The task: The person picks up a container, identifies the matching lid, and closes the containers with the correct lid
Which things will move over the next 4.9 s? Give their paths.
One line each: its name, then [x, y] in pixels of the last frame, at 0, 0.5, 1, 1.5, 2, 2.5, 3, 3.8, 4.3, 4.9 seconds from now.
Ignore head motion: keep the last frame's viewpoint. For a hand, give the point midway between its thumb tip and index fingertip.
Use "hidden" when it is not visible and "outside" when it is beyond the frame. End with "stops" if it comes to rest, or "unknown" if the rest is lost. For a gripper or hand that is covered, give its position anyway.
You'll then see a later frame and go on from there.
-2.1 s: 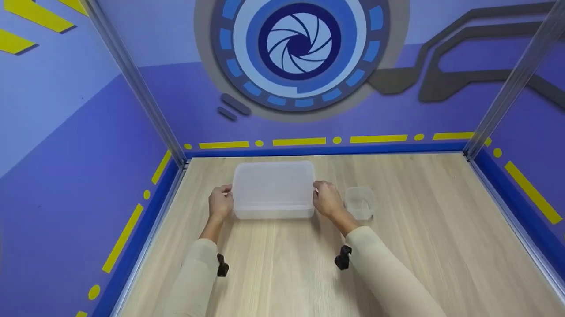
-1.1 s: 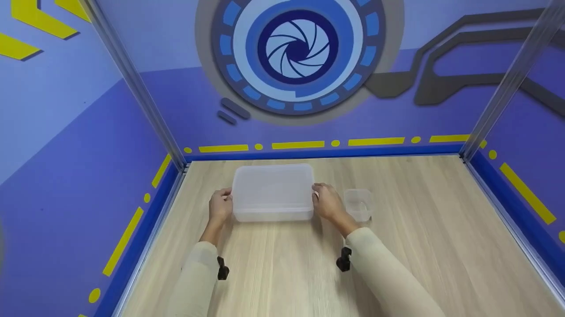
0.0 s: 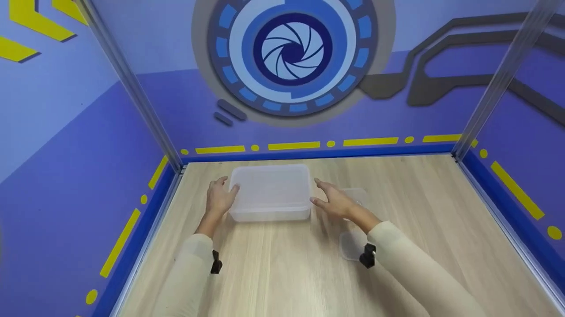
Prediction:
left hand: [237, 184] [274, 180] [297, 187] [306, 191] [318, 198] [332, 210] [344, 225] [351, 241] [354, 247] [354, 247]
right hand: [317, 191] [322, 195] [332, 199] [345, 203] [353, 209] [357, 215] [359, 224] [363, 239] [365, 250] [364, 250]

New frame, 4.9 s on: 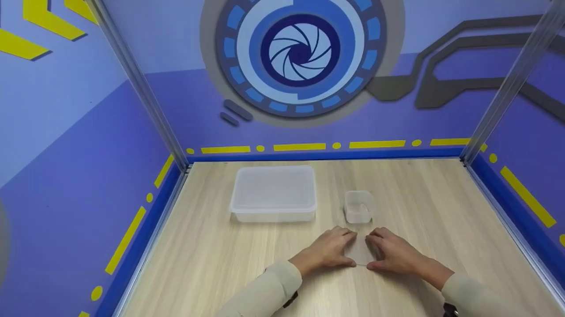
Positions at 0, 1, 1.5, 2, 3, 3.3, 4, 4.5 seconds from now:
small translucent square lid: [360, 250] [360, 250] [360, 250] [360, 250] [359, 246] [358, 239] [357, 227] [358, 220]
left hand: [358, 251] [358, 251] [359, 250] [359, 251] [357, 244] [356, 238] [356, 227] [355, 221]
right hand: [369, 253] [368, 254] [368, 254] [368, 254] [369, 247] [368, 242] [368, 229] [369, 224]

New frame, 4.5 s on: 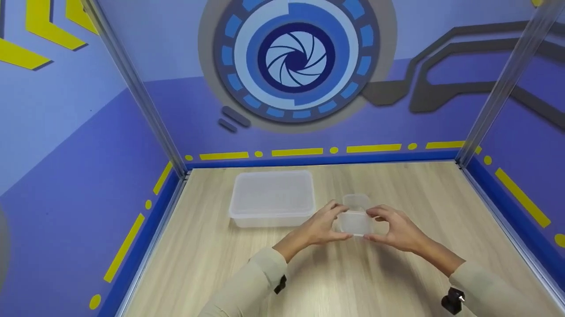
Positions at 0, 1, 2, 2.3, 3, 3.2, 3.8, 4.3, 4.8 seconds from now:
small translucent square lid: [356, 224] [358, 216] stops
left hand: [353, 225] [350, 218] [347, 214] stops
right hand: [367, 227] [372, 220] stops

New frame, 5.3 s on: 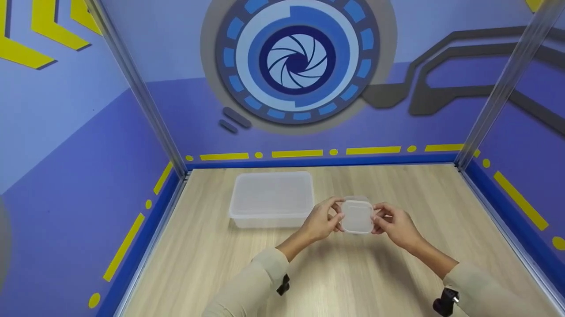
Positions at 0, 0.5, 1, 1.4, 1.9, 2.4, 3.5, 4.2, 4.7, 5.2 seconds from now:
small translucent square lid: [357, 217] [358, 216] [357, 214] [357, 213] [357, 212] [357, 210] [360, 201] [360, 197] stops
left hand: [348, 210] [353, 217] [352, 217] [352, 215] [353, 215] [353, 213] [356, 204] [355, 199] stops
right hand: [374, 217] [374, 213] [373, 213] [373, 211] [371, 212] [368, 215] [372, 206] [372, 201] stops

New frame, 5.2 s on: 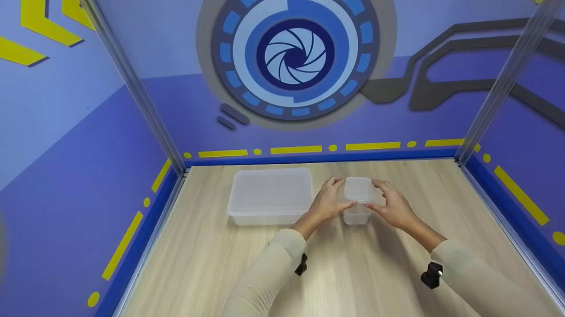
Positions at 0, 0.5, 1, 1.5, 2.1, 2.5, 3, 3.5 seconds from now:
small translucent square lid: [359, 190] [358, 194] [357, 199] stops
left hand: [353, 193] [353, 197] [351, 202] [351, 205] [351, 206] stops
right hand: [371, 195] [371, 199] [369, 204] stops

